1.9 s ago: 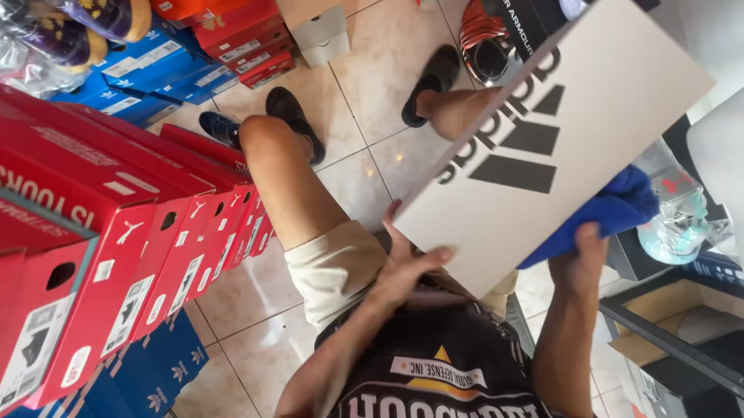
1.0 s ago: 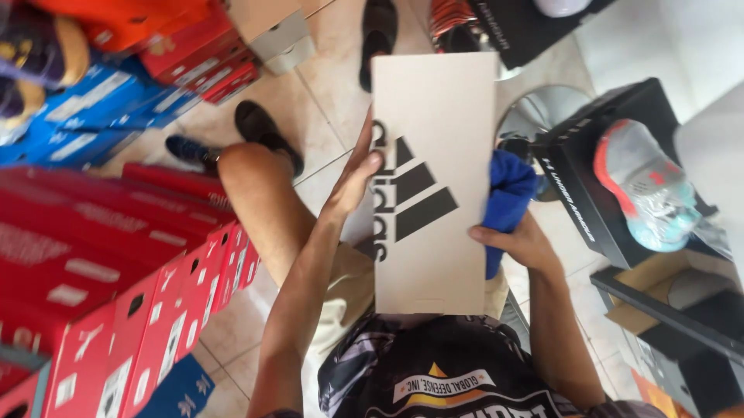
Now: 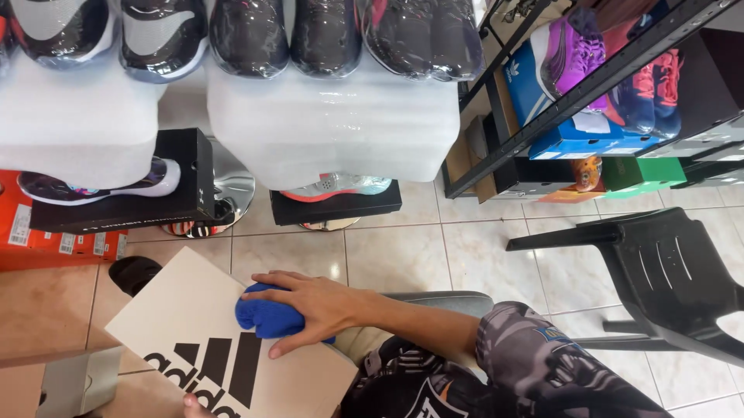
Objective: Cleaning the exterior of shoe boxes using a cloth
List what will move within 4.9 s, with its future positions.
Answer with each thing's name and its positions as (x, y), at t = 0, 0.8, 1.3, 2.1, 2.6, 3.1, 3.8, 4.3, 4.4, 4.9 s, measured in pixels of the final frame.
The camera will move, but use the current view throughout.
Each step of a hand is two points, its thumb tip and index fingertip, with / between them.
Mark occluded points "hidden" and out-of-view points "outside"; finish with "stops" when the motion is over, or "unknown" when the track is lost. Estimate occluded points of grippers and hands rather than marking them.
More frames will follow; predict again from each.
white Adidas shoe box: (227, 343) (236, 405) (227, 409) (227, 415) (229, 402) (221, 394) (205, 399) (219, 403) (198, 397) (223, 401)
blue cloth: (270, 313) (161, 376) (129, 399) outside (88, 412) outside outside outside outside (90, 402)
left hand: (195, 380)/(192, 389) outside outside outside outside/(149, 415) outside/(144, 417) outside outside outside outside/(143, 414)
right hand: (277, 356)/(249, 298) (170, 385)/(98, 371) outside/(68, 415) outside outside outside outside outside outside outside

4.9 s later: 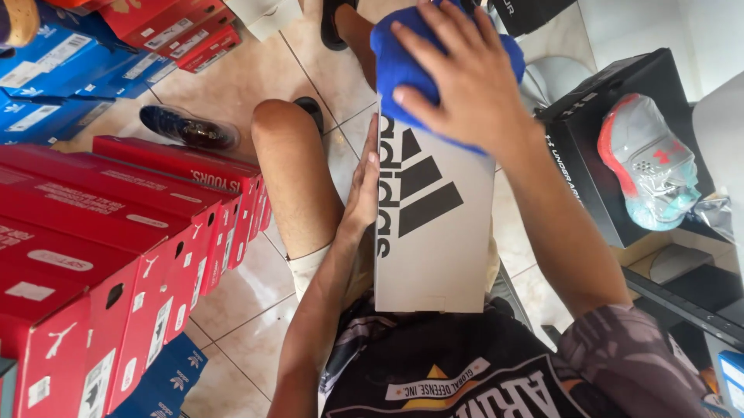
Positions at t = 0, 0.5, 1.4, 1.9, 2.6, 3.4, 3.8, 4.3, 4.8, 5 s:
white Adidas shoe box: (436, 186) (436, 177) (444, 185) (451, 190) (453, 189) (463, 179) (443, 187) (405, 185) (393, 182) (398, 192)
blue cloth: (436, 70) (428, 176) (459, 62) (507, 129) (499, 129) (577, 189) (538, 205) (455, 158) (454, 266) (419, 99)
left hand: (373, 154)/(375, 118) (370, 153)/(372, 119) (360, 162)/(377, 132) (435, 294)/(393, 196) (391, 227)/(478, 286) (408, 276)/(384, 155) (401, 275)/(375, 153) (292, 176)/(311, 132) (317, 143)/(333, 120) (313, 144)/(334, 122)
right hand: (394, 87)/(399, 24) (414, 218)/(401, 161) (428, 64)/outside (493, 139)/(519, 83) (504, 128)/(508, 97) (628, 263)/(613, 214) (537, 270)/(497, 200) (469, 223)/(436, 139) (450, 315)/(436, 251) (403, 148)/(407, 69)

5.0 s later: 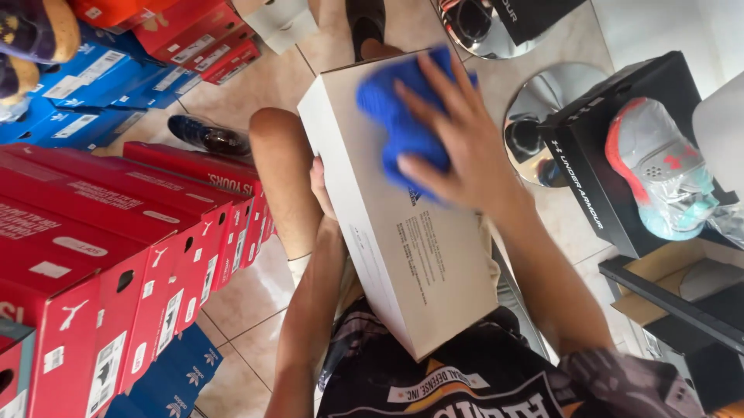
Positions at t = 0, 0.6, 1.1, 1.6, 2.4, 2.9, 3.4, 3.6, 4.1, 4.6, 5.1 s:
white Adidas shoe box: (401, 203) (418, 232) (410, 228) (424, 234) (416, 192) (421, 197) (419, 183) (418, 193) (408, 179) (396, 188) (411, 184)
blue cloth: (413, 116) (438, 260) (442, 285) (384, 91) (449, 244) (399, 133) (408, 180) (359, 98) (431, 297) (430, 283) (428, 268)
left hand: (320, 155)/(342, 135) (303, 139)/(338, 118) (322, 168)/(359, 147) (339, 182)/(361, 166) (351, 179)/(352, 158) (338, 176)/(349, 149) (349, 171)/(350, 146) (334, 180)/(356, 156) (336, 174)/(337, 141) (330, 189)/(340, 153) (339, 181)/(346, 150)
right hand: (397, 161)/(401, 88) (419, 310)/(423, 240) (429, 337)/(429, 273) (373, 117)/(381, 64) (435, 294)/(424, 246) (368, 177)/(358, 130) (369, 234)/(351, 189) (318, 126)/(308, 89) (406, 350)/(379, 308) unknown

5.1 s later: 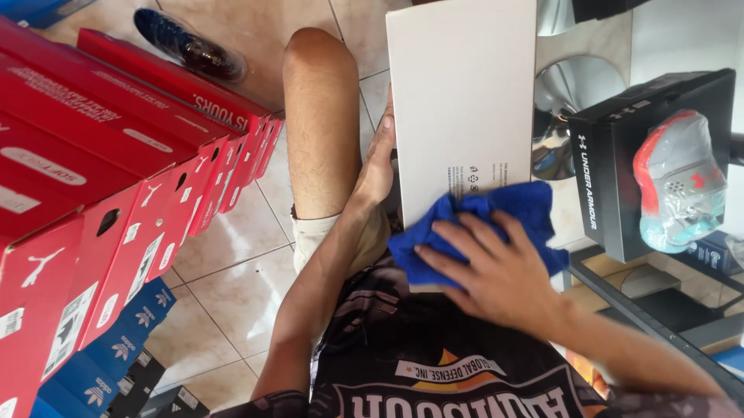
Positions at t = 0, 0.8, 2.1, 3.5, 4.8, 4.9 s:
white Adidas shoe box: (465, 139) (474, 149) (481, 152) (472, 172) (428, 146) (438, 139)
blue cloth: (477, 235) (483, 140) (501, 99) (558, 76) (531, 272) (528, 292)
left hand: (387, 120)/(393, 86) (405, 123)/(408, 90) (413, 124)/(420, 110) (424, 133)/(422, 129) (354, 161)/(385, 146) (364, 161)/(394, 145)
right hand: (437, 272)/(419, 234) (438, 189)/(423, 156) (437, 146)/(441, 118) (501, 116)/(544, 50) (526, 255)/(544, 205) (513, 274)/(524, 210)

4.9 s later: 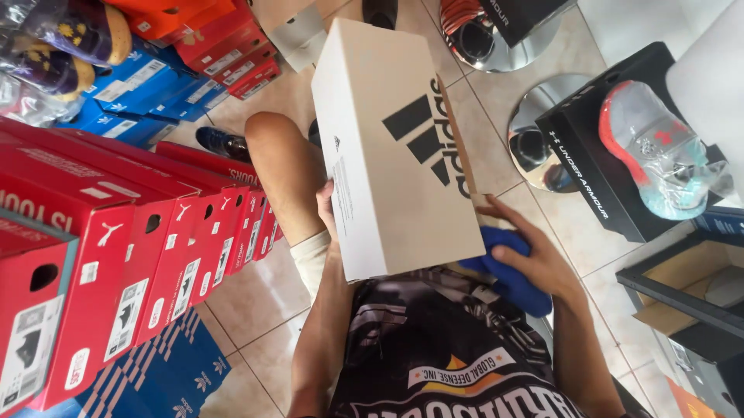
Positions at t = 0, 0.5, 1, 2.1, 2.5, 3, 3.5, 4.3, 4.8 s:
white Adidas shoe box: (398, 151) (404, 144) (413, 113) (358, 53) (367, 19) (366, 17) (365, 29) outside outside
blue cloth: (511, 267) (503, 303) (501, 279) (459, 107) (371, 78) (412, 59) (417, 75) (413, 77) (398, 72)
white Adidas shoe box: (291, 21) (291, 21) (291, 21) (291, 21) (291, 21) (291, 21) (291, 21) outside outside
left hand: (342, 178)/(372, 168) (347, 162)/(369, 149) (345, 131)/(359, 129) (360, 94)/(347, 97) (367, 66)/(370, 68) (357, 31)/(342, 29) (354, 45)/(337, 39) (281, 39)/(280, 88) (322, 88)/(318, 121)
right hand: (490, 251)/(490, 196) (479, 267)/(463, 237) (487, 237)/(483, 217) (421, 108)/(430, 72) (349, 82)/(364, 59) (366, 81)/(376, 60) (367, 101)/(375, 77) (370, 106)/(371, 82) (376, 77)/(381, 56)

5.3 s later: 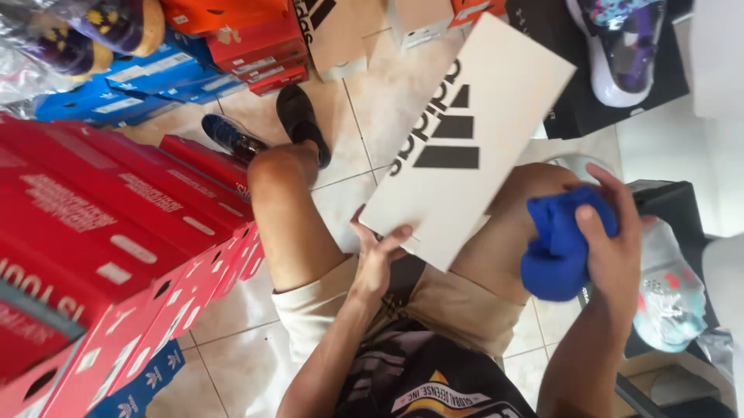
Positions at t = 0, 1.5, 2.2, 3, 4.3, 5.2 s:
blue cloth: (564, 242) (575, 333) (433, 251) (449, 157) (450, 172) hidden
white Adidas shoe box: (465, 142) (455, 247) (445, 255) (445, 250) (452, 242) (453, 244)
left hand: (405, 232)/(376, 209) (394, 224)/(403, 194) (410, 234)/(416, 199) (407, 234)/(417, 203) (399, 227)/(418, 194) (398, 217)/(402, 186)
right hand: (569, 210)/(586, 168) (565, 354)/(580, 289) (379, 272)/(384, 222) (414, 183)/(431, 137) (416, 199)/(430, 151) unknown

